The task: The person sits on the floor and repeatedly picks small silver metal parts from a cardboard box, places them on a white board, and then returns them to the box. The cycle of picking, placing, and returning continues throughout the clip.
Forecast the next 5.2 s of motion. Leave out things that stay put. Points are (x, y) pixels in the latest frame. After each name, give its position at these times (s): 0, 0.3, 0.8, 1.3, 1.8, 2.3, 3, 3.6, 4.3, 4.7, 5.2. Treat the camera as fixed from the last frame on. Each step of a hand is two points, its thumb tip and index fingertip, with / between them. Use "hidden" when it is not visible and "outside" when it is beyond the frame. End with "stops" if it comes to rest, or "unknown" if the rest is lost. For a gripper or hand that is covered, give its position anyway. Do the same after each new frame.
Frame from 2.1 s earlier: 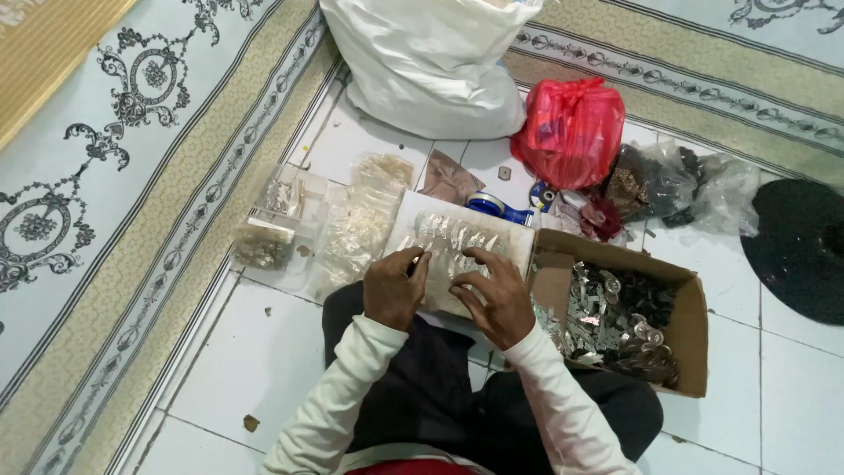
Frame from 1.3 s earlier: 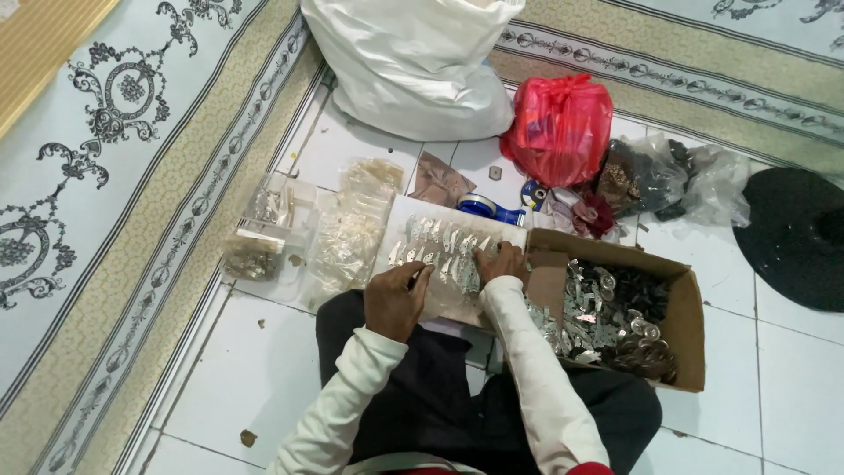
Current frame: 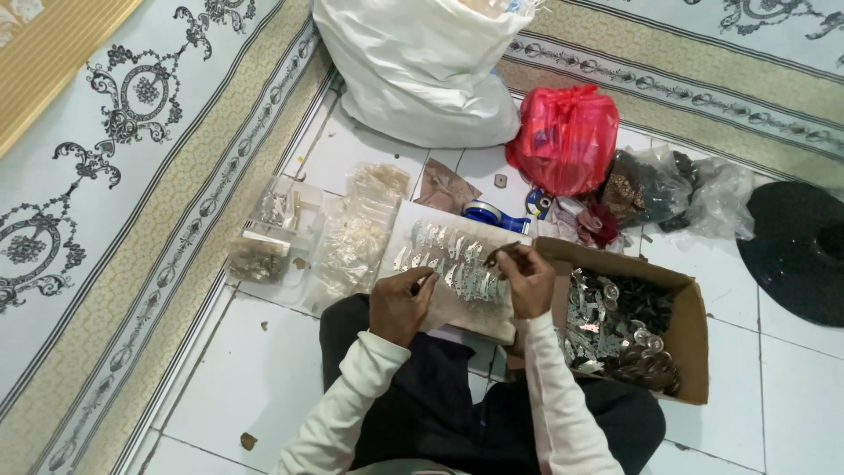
small clear plastic bag: (446, 303) (445, 309) (441, 303) (430, 303) (429, 303) (441, 303) (436, 299) (423, 300) (419, 301) stops
stack of curved silver metal parts: (498, 253) (448, 289) hidden hidden hidden hidden hidden hidden hidden hidden hidden
stack of curved silver metal parts: hidden hidden (485, 252) (485, 250) (493, 246) (466, 274) hidden hidden hidden hidden hidden
stack of curved silver metal parts: hidden hidden hidden hidden hidden hidden hidden (463, 243) (483, 235) (477, 239) (490, 240)
left hand: (435, 278)/(434, 275) (439, 281)/(440, 276) (429, 278)/(431, 276) (417, 280)/(417, 278) (417, 280)/(417, 278) (429, 279)/(431, 277) (426, 277)/(426, 275) (410, 279)/(412, 276) (408, 278)/(407, 275) stops
right hand: (499, 255)/(502, 251) (448, 301)/(450, 289) (479, 255)/(489, 252) (480, 253)/(487, 252) (490, 260)/(498, 254) (469, 279)/(465, 274) (475, 250)/(476, 243) (464, 250)/(471, 247) (481, 252)/(490, 248) (470, 242)/(489, 240) (481, 247)/(490, 244)

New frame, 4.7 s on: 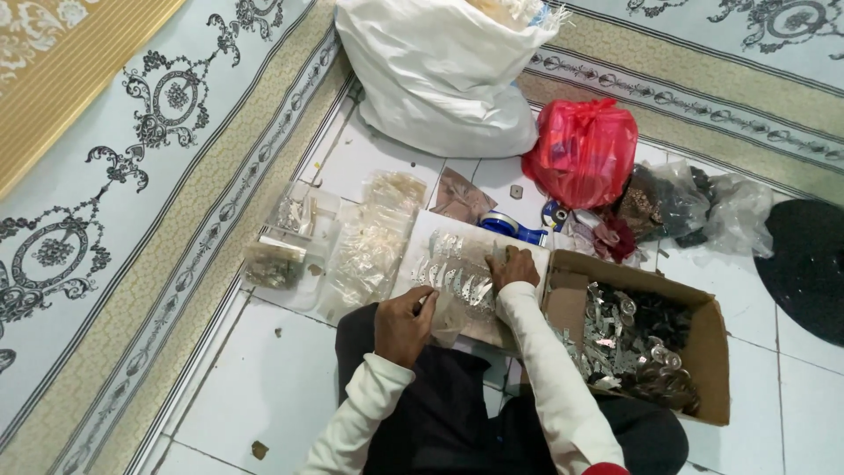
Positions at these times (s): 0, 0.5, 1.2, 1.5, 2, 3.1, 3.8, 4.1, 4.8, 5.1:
stack of curved silver metal parts: hidden hidden hidden hidden hidden (457, 250) (467, 250) (472, 252) (475, 288) (448, 310)
left hand: (436, 295)/(435, 292) (430, 297)/(431, 294) (432, 298)/(432, 295) (431, 299)/(432, 295) (432, 297)/(433, 295) (439, 301)/(439, 298) (421, 305)/(423, 301) (418, 305)/(419, 303) (435, 300)/(434, 299) (442, 303)/(442, 301)
right hand: (489, 255)/(508, 253) (499, 260)/(507, 257) (500, 266)/(504, 257) (501, 267)/(505, 259) (497, 271)/(499, 264) (477, 261)/(483, 256) (465, 257)/(472, 251) (469, 253)/(475, 253) (477, 291)/(473, 281) (455, 312)/(456, 316)

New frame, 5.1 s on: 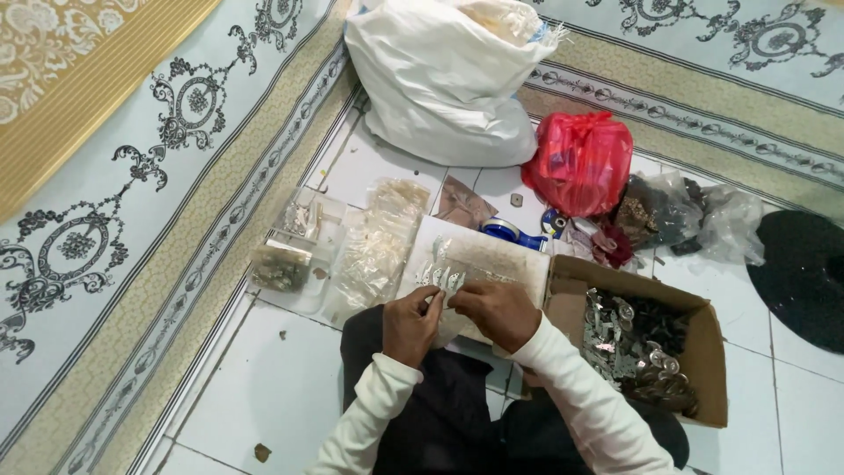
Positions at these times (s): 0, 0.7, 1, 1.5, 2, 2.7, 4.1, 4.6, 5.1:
small clear plastic bag: (450, 322) (432, 315) (429, 315) (435, 314) (455, 312) (476, 308) (480, 314) (488, 315) (490, 315)
stack of curved silver metal parts: (440, 248) (444, 241) (453, 242) (478, 239) (467, 288) hidden hidden hidden hidden
stack of curved silver metal parts: hidden hidden hidden hidden hidden (518, 294) (527, 290) (545, 278) (502, 292)
left hand: (442, 295)/(442, 294) (420, 306)/(419, 300) (415, 306)/(414, 297) (421, 300)/(423, 297) (445, 290)/(445, 288) (462, 286)/(464, 285) (470, 291)/(471, 288) (474, 290)/(474, 287) (481, 290)/(481, 290)
right hand: (455, 303)/(455, 306) (436, 242)/(460, 243) (453, 245)/(459, 245) (474, 255)/(485, 241) (473, 292)/(473, 281) (535, 292)/(537, 288) (526, 297)/(531, 293) (541, 285)/(542, 277) (512, 299)/(509, 287)

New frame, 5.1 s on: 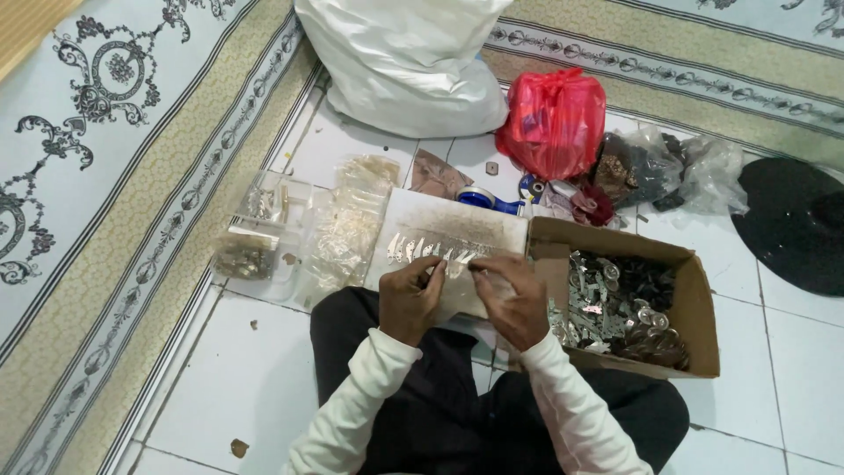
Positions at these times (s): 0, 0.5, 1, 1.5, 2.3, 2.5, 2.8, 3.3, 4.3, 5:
small clear plastic bag: (454, 290) (448, 289) (444, 291) (439, 293) (441, 296) (435, 297) (428, 288) (412, 284) (408, 294) (407, 292)
stack of curved silver metal parts: (468, 257) (470, 255) (472, 259) (477, 265) (452, 273) (432, 281) hidden hidden hidden hidden
stack of curved silver metal parts: hidden hidden hidden (425, 250) (425, 250) (425, 250) (425, 250) (434, 247) (469, 239) hidden
left hand: (442, 266)/(442, 266) (432, 266)/(432, 264) (428, 268)/(429, 266) (425, 269)/(427, 265) (430, 269)/(430, 269) (427, 270)/(429, 270) (410, 267)/(411, 266) (393, 271)/(395, 269) stops
right hand: (475, 272)/(470, 260) (452, 261)/(478, 255) (455, 268)/(479, 259) (472, 267)/(485, 267) (459, 273)/(453, 273) (440, 288)/(431, 274) (472, 246)/(469, 239) (423, 253)/(442, 247) (473, 242)/(473, 247) (446, 251)/(434, 239)

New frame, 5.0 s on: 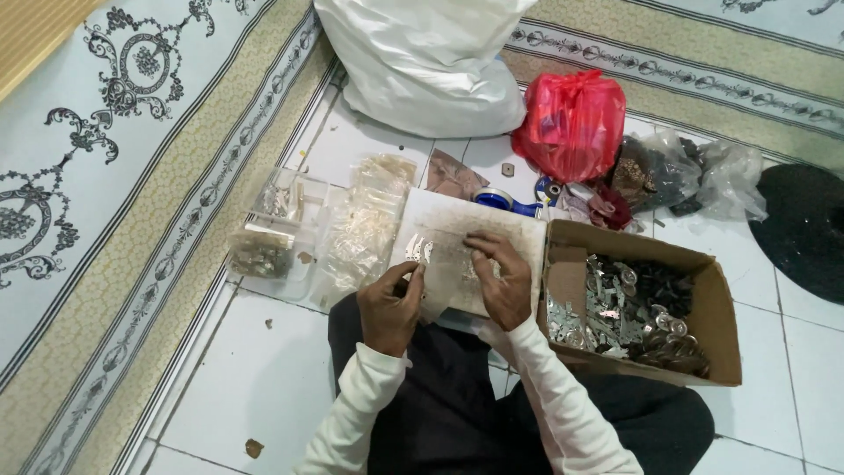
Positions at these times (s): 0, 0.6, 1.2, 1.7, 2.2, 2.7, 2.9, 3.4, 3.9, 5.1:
small clear plastic bag: (437, 290) (431, 289) (433, 290) (441, 294) (446, 296) (465, 283) (483, 282) (509, 293) (491, 213) (466, 273)
stack of curved silver metal parts: (417, 247) (431, 243) (448, 250) (483, 236) hidden hidden hidden hidden hidden hidden
left hand: (420, 269)/(422, 268) (409, 275)/(411, 273) (414, 275)/(414, 273) (428, 272)/(430, 270) (435, 270)/(436, 270) (445, 255)/(445, 255) (464, 257)/(460, 259) (479, 272)/(482, 273) (481, 187)/(485, 185) (444, 305)/(456, 281)
right hand: (474, 250)/(463, 237) (415, 249)/(442, 240) (446, 254)/(455, 252) (489, 237)/(480, 231) (459, 279)/(446, 271) (487, 275)/(485, 273) (501, 284)/(513, 280) (532, 273)/(532, 246) (529, 197)/(530, 173) (490, 290)/(479, 260)

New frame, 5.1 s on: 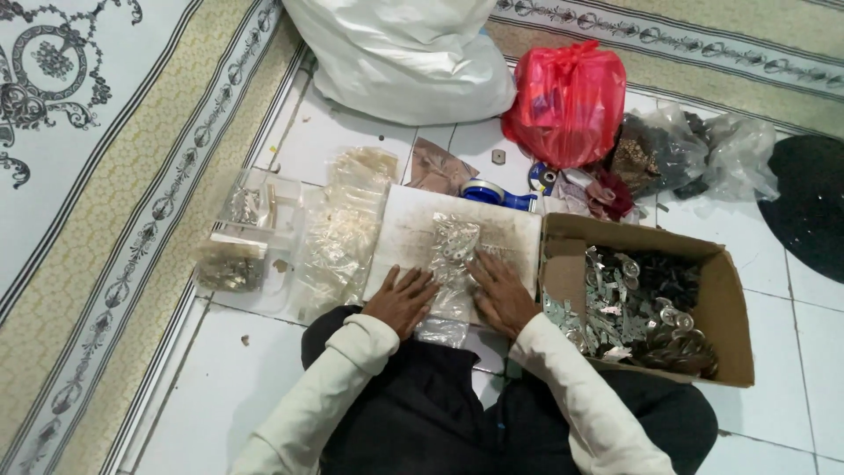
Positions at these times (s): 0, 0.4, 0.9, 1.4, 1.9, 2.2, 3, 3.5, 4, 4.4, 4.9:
small clear plastic bag: (451, 274) (451, 276) (453, 259) (453, 261) (453, 263) (451, 258) stops
left hand: (428, 309)/(440, 283) (415, 325)/(438, 291) (434, 304)/(435, 287) (438, 294)/(432, 288) (435, 304)/(432, 295) (434, 295)/(429, 286) (436, 279)/(436, 277) (437, 282)/(436, 276) (439, 303)/(440, 285) (437, 295)/(437, 283) (435, 291)/(434, 286)
right hand: (477, 293)/(464, 262) (474, 326)/(456, 292) (470, 296)/(473, 290) (462, 304)/(475, 264) (466, 315)/(471, 292) (467, 297)/(469, 282) (466, 291)/(461, 273) (469, 290)/(471, 271) (460, 305)/(459, 279) (457, 305)/(464, 289) (462, 293)/(465, 289)

